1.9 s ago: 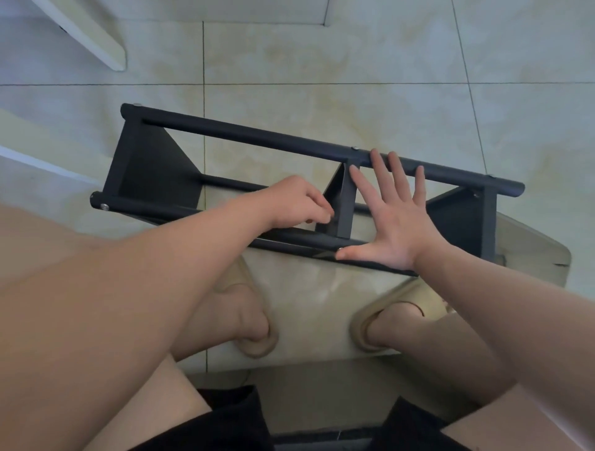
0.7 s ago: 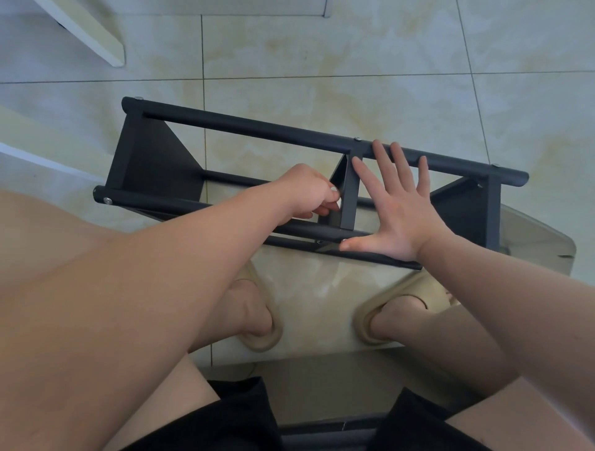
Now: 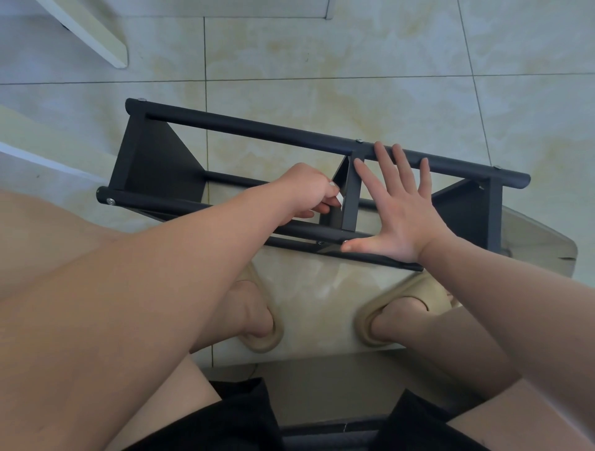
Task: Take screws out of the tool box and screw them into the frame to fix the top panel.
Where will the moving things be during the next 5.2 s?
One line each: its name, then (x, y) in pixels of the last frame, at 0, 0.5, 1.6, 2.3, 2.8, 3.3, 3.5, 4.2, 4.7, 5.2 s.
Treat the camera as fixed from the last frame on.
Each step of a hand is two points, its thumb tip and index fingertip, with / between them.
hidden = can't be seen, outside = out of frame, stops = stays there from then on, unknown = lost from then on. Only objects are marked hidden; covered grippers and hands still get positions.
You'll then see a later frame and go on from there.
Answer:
small silver wrench: (338, 196) (337, 203) (334, 215) (332, 210) (338, 197) (339, 198) (339, 200) (338, 201) (336, 205) (335, 209)
left hand: (334, 186)/(335, 189) (334, 195)/(336, 202) (322, 216)/(328, 222) (326, 206)/(329, 208) (335, 188)/(337, 194) (339, 192)/(338, 193) (338, 193)/(337, 194) (333, 191)/(336, 199) (327, 196)/(333, 204) (324, 200)/(331, 211)

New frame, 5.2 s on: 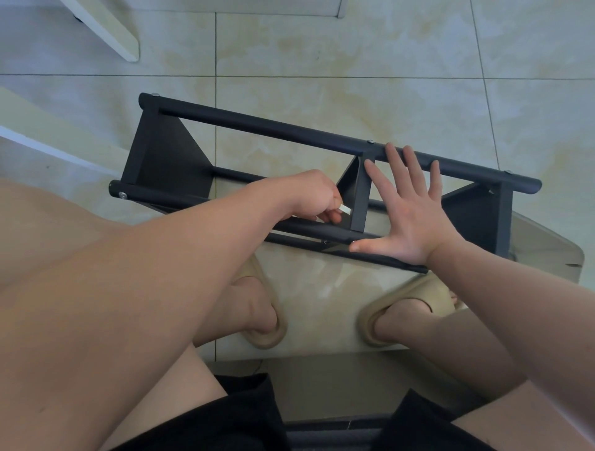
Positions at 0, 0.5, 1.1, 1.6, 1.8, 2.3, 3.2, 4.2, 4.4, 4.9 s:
small silver wrench: (344, 208) (343, 215) (336, 213) (347, 202) (345, 204) (349, 196) (348, 200) (344, 211) (344, 214) (338, 208)
left hand: (334, 199)/(340, 210) (333, 213)/(337, 222) (327, 208)/(331, 214) (351, 190)/(346, 188) (347, 193)/(347, 191) (347, 190)/(347, 190) (345, 190)/(345, 196) (332, 206)/(340, 214) (331, 215)/(338, 223) (328, 204)/(329, 213)

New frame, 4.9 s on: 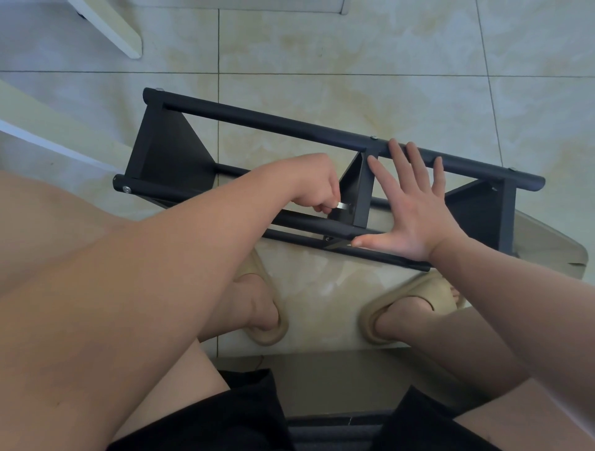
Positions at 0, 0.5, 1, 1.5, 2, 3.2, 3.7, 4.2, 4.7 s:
black three-tier shelf frame: (328, 180) (329, 181) (328, 180) (329, 181) (328, 180) (328, 180) (333, 190) (332, 190) (332, 161)
small silver wrench: (340, 206) (350, 197) (351, 193) (351, 194) (349, 201) (346, 215) (333, 192) (356, 120) (353, 85)
left hand: (330, 202)/(331, 210) (352, 188)/(351, 190) (346, 185)/(348, 189) (344, 186)/(349, 193) (341, 193)/(348, 202) (332, 213)/(333, 220) (314, 186)/(311, 193) (332, 120)/(324, 126) (332, 97)/(333, 93)
right hand: (349, 237)/(370, 157) (349, 237)/(370, 158) (348, 236)/(370, 157) (348, 238)/(369, 157) (348, 237)/(369, 158) (348, 237)/(370, 157) (352, 239)/(369, 152) (408, 167)/(412, 155) (397, 128)/(418, 125)

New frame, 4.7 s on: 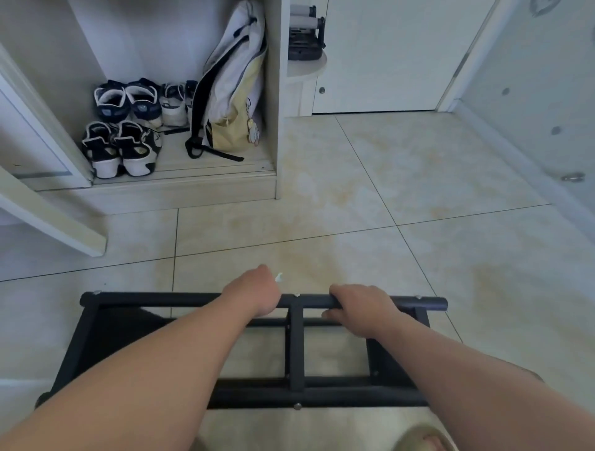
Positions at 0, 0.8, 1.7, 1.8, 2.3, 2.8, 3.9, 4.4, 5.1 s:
black three-tier shelf frame: (270, 349) (267, 312) (253, 301) stops
small silver wrench: (278, 277) (272, 343) (261, 339) (266, 342) (278, 341) (281, 329) (278, 333) (277, 338) (277, 347)
left hand: (262, 290)/(263, 285) (255, 349)/(255, 352) (255, 339)/(254, 342) (260, 340)/(260, 340) (274, 338)/(276, 337) (283, 330)/(283, 328) (281, 332)/(279, 335) (276, 336)/(277, 338) (273, 348)/(275, 351)
right hand: (321, 308)/(338, 303) (316, 373)/(321, 362) (269, 374)/(281, 308) (269, 374)/(282, 309) (270, 371)/(282, 310) stops

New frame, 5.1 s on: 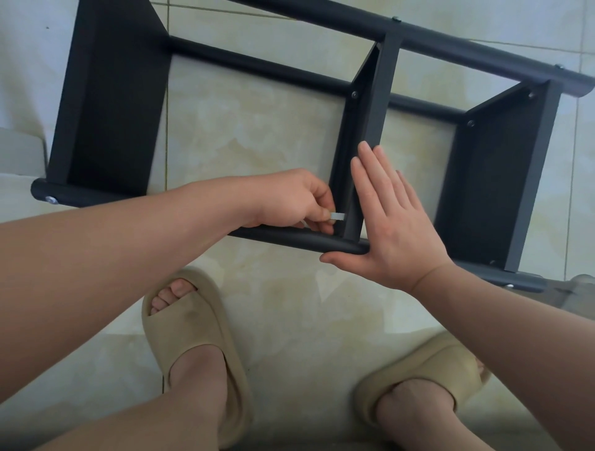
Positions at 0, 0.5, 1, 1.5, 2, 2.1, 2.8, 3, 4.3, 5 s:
small silver wrench: (336, 217) (336, 219) (340, 211) (343, 190) (344, 193) (344, 193) (340, 204) (338, 209) (340, 213) (344, 189)
left hand: (327, 216)/(331, 222) (326, 221)/(327, 229) (343, 203)/(345, 204) (343, 181)/(346, 189) (346, 186)/(347, 194) (346, 185)/(347, 193) (332, 195)/(341, 204) (327, 200)/(336, 207) (337, 209)/(343, 207) (348, 185)/(344, 182)

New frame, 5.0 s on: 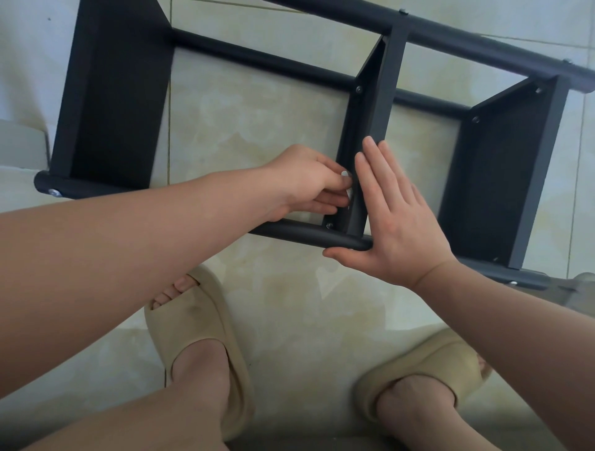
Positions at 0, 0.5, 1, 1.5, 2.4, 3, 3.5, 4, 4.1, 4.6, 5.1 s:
black three-tier shelf frame: (316, 126) (316, 126) (316, 125) (316, 125) (316, 126) (317, 126) (325, 135) stops
small silver wrench: (348, 184) (347, 190) (345, 190) (343, 196) (338, 210) (339, 219) (358, 159) outside outside outside outside
left hand: (352, 180)/(348, 177) (352, 187)/(350, 188) (349, 189)/(346, 193) (343, 188)/(343, 197) (328, 205)/(332, 214) (329, 222)/(325, 229) (325, 142)/(315, 154) outside outside (593, 342)/(569, 330) (592, 219)/(576, 222)
right hand: (324, 240)/(365, 155) (324, 240)/(366, 156) (324, 240)/(365, 155) (324, 240)/(364, 154) (323, 239)/(364, 154) (324, 243)/(365, 156) (377, 242)/(394, 146) outside outside outside outside

